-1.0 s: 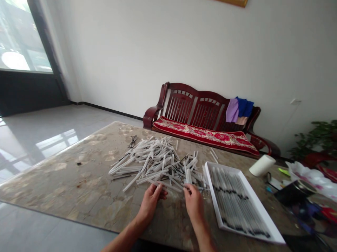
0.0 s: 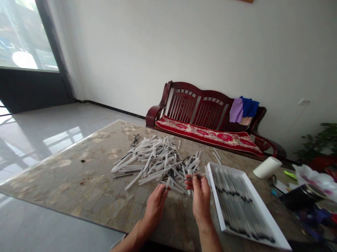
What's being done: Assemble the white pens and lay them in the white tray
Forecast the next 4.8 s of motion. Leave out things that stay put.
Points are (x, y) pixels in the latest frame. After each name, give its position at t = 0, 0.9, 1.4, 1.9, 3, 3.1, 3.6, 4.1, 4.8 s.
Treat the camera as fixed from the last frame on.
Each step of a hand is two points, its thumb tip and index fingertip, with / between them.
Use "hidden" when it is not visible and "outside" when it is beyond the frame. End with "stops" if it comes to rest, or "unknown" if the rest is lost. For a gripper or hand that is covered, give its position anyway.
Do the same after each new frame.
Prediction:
white translucent pen barrel: (165, 186) (171, 195) (167, 193) (157, 185) (158, 184) (159, 185) (160, 186) (163, 187) (165, 190)
thin pen refill: (190, 179) (186, 189) hidden hidden hidden hidden hidden hidden hidden
small dark pen tip: hidden hidden hidden (190, 162) (177, 188) (176, 188) (176, 188) hidden hidden
left hand: (168, 190)/(170, 192) (172, 196)/(176, 197) (168, 190)/(170, 188) (164, 185)/(165, 186) (162, 184)/(164, 184) (163, 185)/(164, 185) (164, 186)/(165, 185) (166, 187)/(167, 188) (168, 189)/(168, 191)
right hand: (194, 176)/(192, 176) (182, 191)/(180, 186) (179, 193)/(178, 193) (191, 164)/(188, 163) (178, 190)/(178, 187) (177, 189)/(177, 187) (176, 189)/(176, 188) (178, 189)/(175, 197) (179, 193)/(175, 203)

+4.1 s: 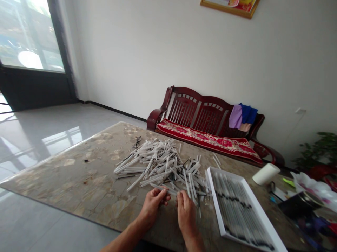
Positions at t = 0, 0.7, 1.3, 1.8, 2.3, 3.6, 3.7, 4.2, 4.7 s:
white translucent pen barrel: (164, 190) (166, 193) (167, 193) (168, 194) (170, 198) (166, 188) (166, 189) (169, 194) (169, 190)
clear pen cap: hidden hidden hidden hidden hidden (195, 196) (189, 199) (181, 202) (180, 197)
left hand: (168, 189)/(168, 191) (170, 192)/(170, 194) (171, 193)/(170, 196) (172, 194)/(170, 197) (172, 194)/(171, 200) (165, 187)/(164, 188) (165, 187)/(164, 188) (169, 191)/(167, 193) (167, 187)/(165, 190)
right hand: (179, 192)/(176, 200) (180, 196)/(176, 207) (180, 199)/(177, 206) (180, 199)/(175, 210) (176, 200)/(172, 215) (196, 196)/(193, 195) (191, 199)/(186, 197) (183, 204)/(178, 199) (180, 199)/(177, 194)

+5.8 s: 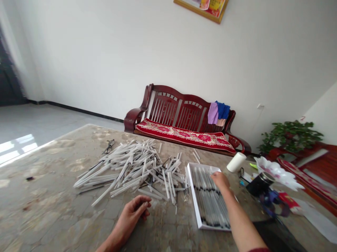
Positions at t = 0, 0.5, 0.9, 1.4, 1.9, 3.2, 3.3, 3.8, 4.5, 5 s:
white translucent pen barrel: (212, 178) (204, 178) hidden hidden hidden hidden hidden hidden hidden hidden
white translucent pen barrel: (150, 194) (150, 194) (150, 194) (150, 194) (145, 194) (136, 193) (135, 193) (135, 194) (132, 191) (137, 195)
thin pen refill: hidden hidden hidden hidden hidden (185, 186) (180, 189) (167, 191) hidden hidden
left hand: (150, 202)/(151, 202) (149, 201)/(150, 202) (149, 201)/(149, 202) (150, 203)/(152, 200) (145, 197)/(146, 201) (139, 192)/(137, 194) (139, 191)/(136, 194) (139, 192)/(136, 194) (133, 192)/(131, 192) (139, 195)/(140, 194)
right hand: (211, 175)/(211, 178) (204, 174)/(202, 173) (174, 188)/(175, 192) (167, 198)/(165, 200) (186, 190)/(185, 190) (186, 185)/(186, 188) (176, 187)/(177, 190) (161, 192)/(162, 191) (169, 200)/(167, 197) (173, 194)/(170, 193)

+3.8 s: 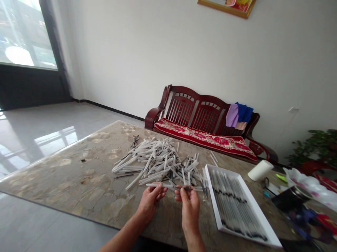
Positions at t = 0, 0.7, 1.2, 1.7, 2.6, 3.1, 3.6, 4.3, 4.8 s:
white translucent pen barrel: (160, 185) (156, 183) (162, 186) (161, 186) (162, 188) (162, 188) (164, 188) (165, 190) (167, 191)
small dark pen tip: hidden hidden (190, 188) (187, 187) (179, 190) (177, 191) hidden hidden hidden
left hand: (164, 184)/(161, 185) (158, 184)/(156, 183) (165, 187)/(164, 186) (164, 186)/(163, 186) (165, 187)/(164, 186) (166, 188)/(165, 188) (168, 190)/(167, 191) (169, 190)/(167, 192) (170, 191)/(168, 194)
right hand: (183, 187)/(184, 187) (189, 197)/(187, 194) (192, 192)/(189, 191) (188, 190)/(185, 187) (179, 191)/(177, 190) (179, 191)/(176, 192) (179, 191)/(177, 199) (178, 194)/(176, 202) (179, 197)/(176, 207)

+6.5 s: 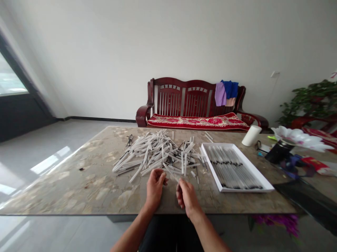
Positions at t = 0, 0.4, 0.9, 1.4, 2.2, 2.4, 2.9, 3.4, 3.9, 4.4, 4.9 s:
white translucent pen barrel: (171, 175) (171, 176) (155, 172) (162, 172) (169, 171) (170, 169) (220, 148) (212, 153) hidden hidden hidden
white translucent pen barrel: hidden hidden hidden hidden hidden hidden hidden (174, 168) (171, 168) (173, 168) (170, 163)
clear pen cap: hidden hidden (192, 167) (179, 172) (179, 174) (181, 168) hidden hidden hidden hidden hidden
left hand: (167, 173)/(166, 172) (171, 178)/(173, 176) (160, 170)/(158, 170) (162, 171)/(160, 173) (167, 171)/(165, 171) (169, 170)/(167, 170) (165, 170)/(168, 171) (165, 165)/(168, 164) (166, 167)/(169, 168) (167, 164)/(169, 165) (161, 156)/(164, 159)
right hand: (178, 176)/(177, 190) (187, 177)/(184, 186) (194, 172)/(190, 168) (178, 171)/(178, 172) (176, 171)/(177, 174) (176, 170)/(175, 169) (218, 144)/(216, 147) (211, 150)/(209, 149) (188, 161)/(184, 163) (185, 160)/(180, 160) (166, 163)/(165, 161)

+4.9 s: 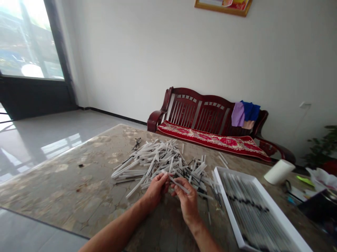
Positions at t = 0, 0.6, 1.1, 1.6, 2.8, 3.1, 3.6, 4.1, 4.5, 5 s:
white translucent pen barrel: (178, 184) (168, 173) (169, 171) (168, 171) (169, 170) (170, 170) (170, 170) (170, 171) (171, 173) (173, 173)
small dark pen tip: hidden hidden hidden hidden (193, 160) (195, 158) (187, 170) (187, 172) hidden hidden
left hand: (170, 173)/(171, 178) (164, 168)/(162, 171) (164, 169)/(162, 170) (163, 169)/(162, 170) (163, 170)/(162, 168) (164, 170)/(163, 169) (166, 169)/(164, 169) (168, 170)/(165, 170) stops
right hand: (175, 185)/(174, 181) (180, 187)/(180, 187) (196, 172)/(197, 172) (200, 172)/(200, 173) (195, 160)/(193, 162) (194, 160)/(193, 159) (188, 171)/(188, 170) (187, 172)/(187, 171) (187, 174)/(185, 177) (188, 176)/(187, 181)

